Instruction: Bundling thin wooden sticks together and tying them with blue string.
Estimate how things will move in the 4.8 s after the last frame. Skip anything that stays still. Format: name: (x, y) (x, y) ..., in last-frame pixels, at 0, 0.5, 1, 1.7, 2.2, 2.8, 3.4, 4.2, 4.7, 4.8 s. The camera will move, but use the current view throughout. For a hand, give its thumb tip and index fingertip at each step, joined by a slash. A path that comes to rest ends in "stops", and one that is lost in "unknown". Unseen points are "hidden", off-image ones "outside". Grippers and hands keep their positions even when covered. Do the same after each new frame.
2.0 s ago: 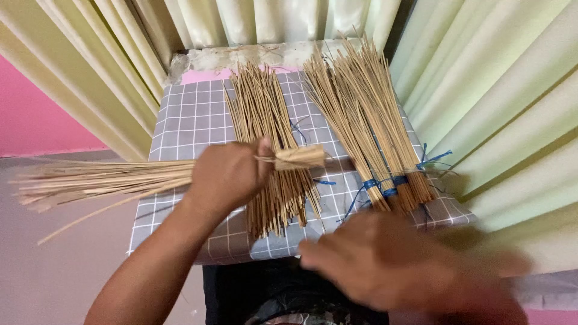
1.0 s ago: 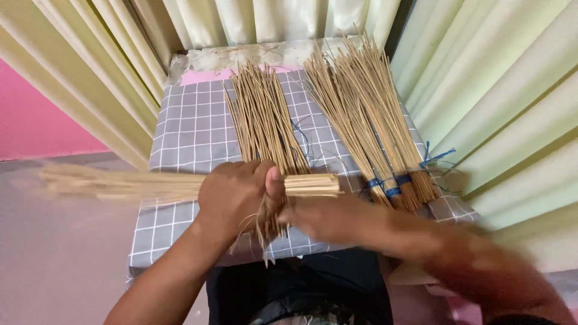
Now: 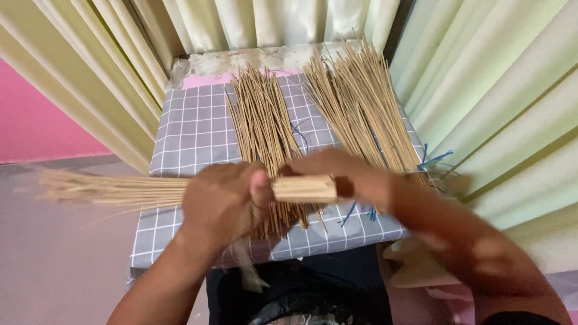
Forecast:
bundle of wooden sticks with pale binding: (185, 190) (180, 192) (179, 187) (172, 195) (177, 203) (178, 212) (181, 220) (178, 233) (164, 212) (170, 196)
pale string: (253, 221) (262, 218) (262, 212) (263, 218) (266, 224) (265, 214) (276, 206) (278, 216) (286, 222) (300, 214)
left hand: (264, 177)/(257, 189) (269, 176)/(259, 194) (271, 169)/(264, 179) (266, 183)/(258, 189) (269, 190)/(260, 198) (263, 182)/(255, 199) (265, 191)/(257, 207) (273, 205)/(261, 219) (280, 216)/(269, 225) (280, 217)/(273, 217)
right hand: (290, 184)/(292, 189) (293, 150)/(287, 156) (298, 134)/(290, 129) (298, 131)/(286, 138) (296, 169)/(286, 169) (286, 225)/(272, 222) (290, 206)/(288, 211) (294, 202)/(289, 201) (282, 236)/(284, 235) (291, 234)/(294, 238)

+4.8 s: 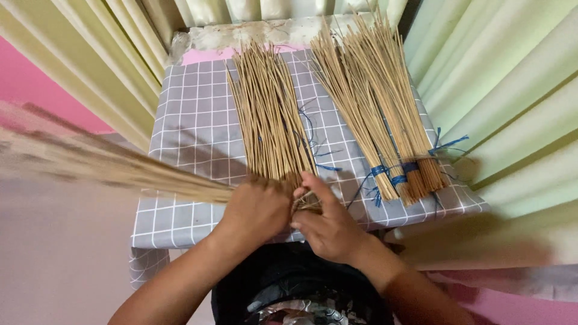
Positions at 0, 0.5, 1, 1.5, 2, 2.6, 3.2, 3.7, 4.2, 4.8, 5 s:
bundle of wooden sticks with pale binding: (167, 179) (227, 151) (273, 126) (284, 142) (277, 146) (275, 147) (275, 151) (280, 153) stops
pale string: (303, 200) (319, 204) (335, 209) (319, 204) (300, 206) (303, 202) (293, 224) (295, 216) (298, 221) (298, 210) (298, 210)
left hand: (282, 203)/(274, 203) (329, 192)/(311, 196) (340, 218)/(337, 202) (312, 207)/(314, 198) (290, 202)/(296, 197) (295, 204)/(296, 198) (290, 217)/(292, 221) (291, 229)/(303, 214) (296, 226)/(303, 223) (280, 212)/(284, 209) (278, 213)/(283, 213)
right hand: (293, 221)/(295, 225) (318, 211)/(311, 216) (340, 214)/(335, 211) (330, 212)/(321, 202) (309, 203)/(309, 189) (293, 214)/(294, 196) (298, 217)/(294, 218) (301, 221)/(294, 216) (301, 220)/(299, 220) (320, 210)/(317, 204) (323, 208)/(320, 206)

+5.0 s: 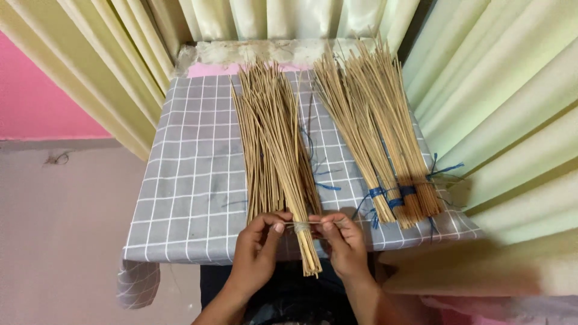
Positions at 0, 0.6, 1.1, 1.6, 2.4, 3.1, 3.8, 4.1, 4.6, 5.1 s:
bundle of wooden sticks with pale binding: (287, 170) (305, 173) (447, 108) (431, 97) (362, 135) stops
pale string: (302, 226) (328, 239) hidden hidden hidden (386, 183) stops
handful of loose wooden sticks: (248, 152) (248, 152) (248, 152) (248, 152) (248, 152) (254, 151) (240, 155) (241, 150) (248, 148) (235, 147)
left hand: (281, 228)/(286, 228) (292, 253)/(291, 233) (233, 205)/(233, 198) (244, 205)/(243, 199) (245, 207)/(245, 201) (268, 177)/(256, 175) (242, 166)/(250, 171) (252, 162)/(246, 167) (258, 170)/(251, 176) (241, 154)/(234, 154)
right hand: (325, 225)/(322, 222) (328, 262)/(329, 210) (363, 209)/(374, 196) (389, 182)/(419, 155) (357, 196)/(359, 179) (319, 199)/(319, 184) stops

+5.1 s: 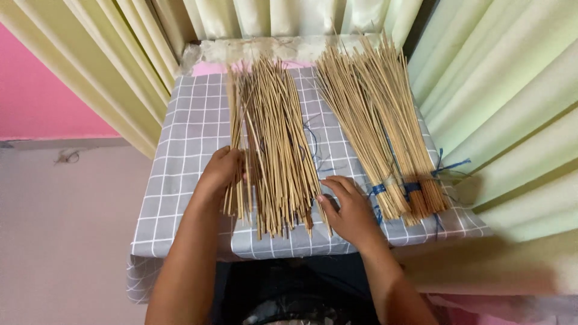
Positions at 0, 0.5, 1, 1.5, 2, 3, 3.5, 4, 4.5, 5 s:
handful of loose wooden sticks: (237, 144) (241, 146) (243, 143) (236, 146) (209, 123) (254, 133) (258, 135) (261, 133) (246, 132) (216, 127)
left hand: (243, 151)/(236, 151) (259, 165)/(251, 171) (256, 157)/(242, 164) (241, 154)/(240, 166) (216, 121)/(223, 126) (262, 166)/(243, 169) (256, 163)/(242, 171) (253, 164)/(242, 168) (245, 162)/(236, 156) (224, 134)/(225, 143)

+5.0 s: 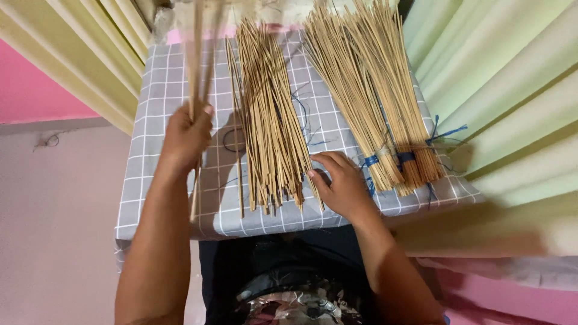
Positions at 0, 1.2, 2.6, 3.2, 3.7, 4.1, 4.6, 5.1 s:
handful of loose wooden sticks: (196, 99) (211, 108) (258, 106) (244, 102) (258, 104) (254, 100) stops
left hand: (206, 106)/(208, 117) (264, 146)/(286, 142) (267, 141)/(272, 154) (254, 141)/(259, 149) (268, 150)/(264, 159) (262, 144)/(262, 158) (272, 153)/(264, 164) (270, 151)/(262, 163)
right hand: (312, 172)/(310, 159) (270, 186)/(265, 172) (267, 137)/(264, 138) (307, 122)/(297, 120) (282, 133)/(280, 129) (282, 133)/(279, 134) (294, 127)/(291, 126) (303, 127)/(301, 129)

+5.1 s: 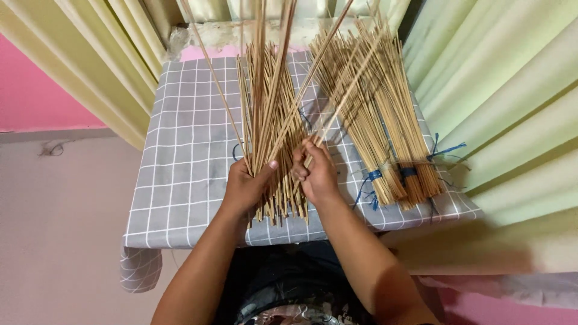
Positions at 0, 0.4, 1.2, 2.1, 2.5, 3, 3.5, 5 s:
handful of loose wooden sticks: (264, 116) (271, 114) (268, 120) (256, 120) (260, 121) (269, 120) (272, 116) (275, 118)
right hand: (309, 142)/(307, 143) (294, 145)/(292, 150) (296, 144)/(289, 152) (337, 139)/(299, 141) (315, 140)/(301, 143) (304, 144)/(296, 153) (291, 152)/(293, 155) (305, 146)/(296, 151)

